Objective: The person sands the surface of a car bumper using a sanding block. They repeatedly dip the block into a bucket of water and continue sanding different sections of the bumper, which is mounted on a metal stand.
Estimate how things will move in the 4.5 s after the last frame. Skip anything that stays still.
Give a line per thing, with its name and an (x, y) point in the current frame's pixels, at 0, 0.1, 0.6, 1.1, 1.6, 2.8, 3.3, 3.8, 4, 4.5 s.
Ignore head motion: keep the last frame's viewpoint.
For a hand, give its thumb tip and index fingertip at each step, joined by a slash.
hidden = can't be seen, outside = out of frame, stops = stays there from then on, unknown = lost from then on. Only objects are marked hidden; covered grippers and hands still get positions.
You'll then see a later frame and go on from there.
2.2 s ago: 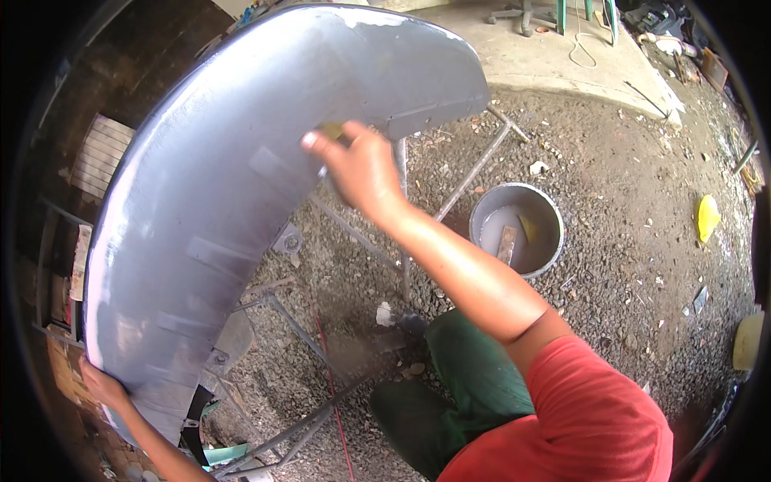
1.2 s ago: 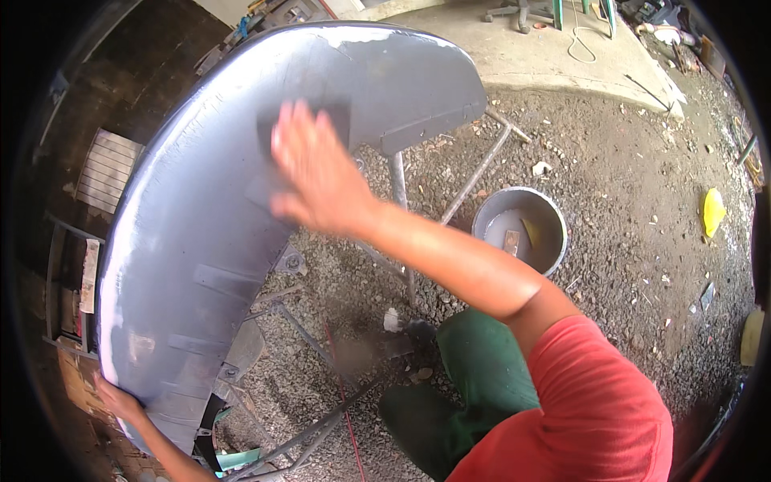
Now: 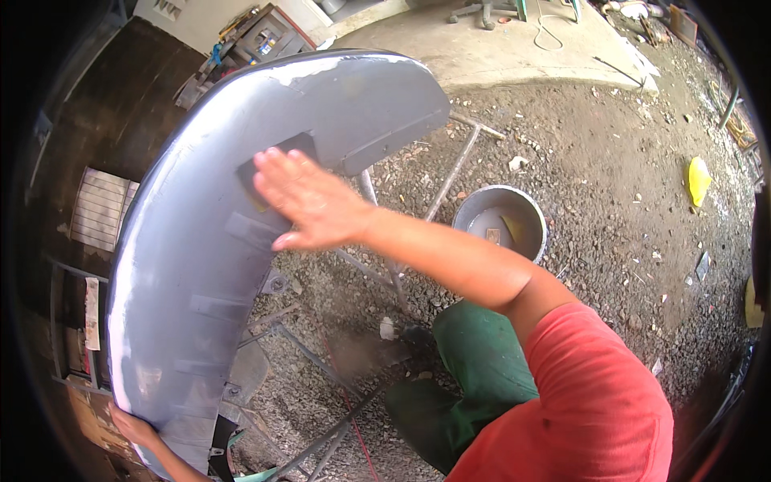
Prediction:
dark sandpaper sheet: (276, 167) (368, 96) (316, 131) (183, 190) (434, 104) (538, 246) (309, 382) (238, 428) (233, 401) (246, 448)
left hand: (110, 406)/(107, 401) (109, 402)/(106, 396) (109, 406)/(105, 399) (108, 400)/(105, 394) (109, 402)/(106, 397) (117, 406)/(119, 394) (212, 451)/(226, 435) (183, 460)/(193, 468) (171, 451)/(196, 458) (190, 470)/(210, 475)
right hand: (279, 221)/(273, 147) (345, 132)/(368, 87) (300, 197)/(305, 129) (195, 271)/(174, 186) (424, 111)/(443, 101) (514, 235)/(512, 236) (197, 424)/(208, 423) (145, 463)/(145, 451) (148, 446)/(148, 430) (161, 447)/(158, 433)

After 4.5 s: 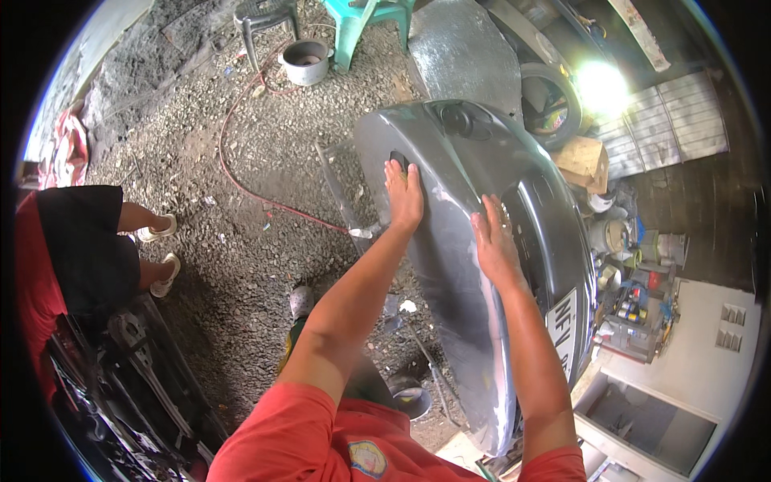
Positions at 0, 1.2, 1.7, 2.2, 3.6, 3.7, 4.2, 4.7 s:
dark sandpaper sheet: (399, 165) (372, 204) (436, 182) (410, 322) (424, 421) (424, 421) hidden hidden
left hand: (421, 175)/(398, 165) (390, 194)/(394, 197) (468, 236)/(468, 214) (429, 360)/(426, 353) (375, 416)/(379, 400) (372, 413)/(375, 397) (405, 401)/(407, 396) (387, 376)/(391, 375)
right hand: (474, 220)/(490, 199) (446, 251)/(474, 218) (452, 323)/(491, 311) (436, 395)/(451, 388) (346, 453)/(338, 451) (352, 454)/(345, 452) (382, 416)/(378, 411) (386, 410)/(384, 407)

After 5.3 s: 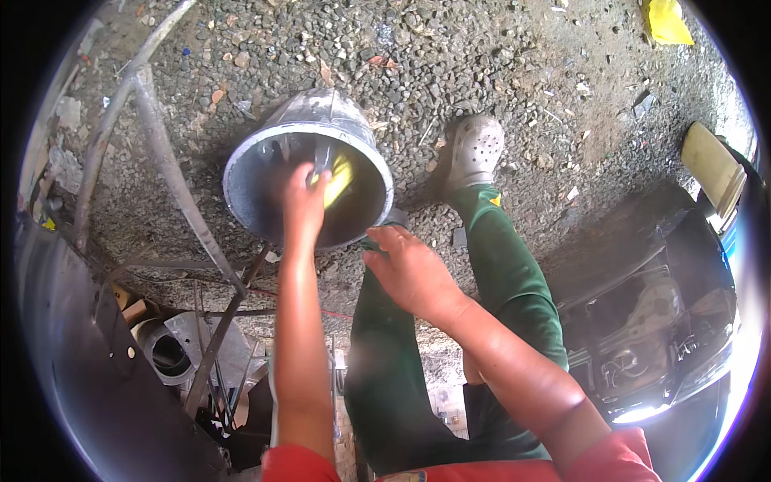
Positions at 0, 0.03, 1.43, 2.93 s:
dark sandpaper sheet: (329, 171) (328, 180) (354, 248) (358, 223)
left hand: (327, 176)/(319, 169) (324, 188)/(317, 181) (324, 114)/(322, 107) (304, 255)/(288, 235)
right hand: (372, 256)/(377, 233) (370, 255)/(375, 233) (399, 260)/(397, 252) (399, 234)/(405, 230)

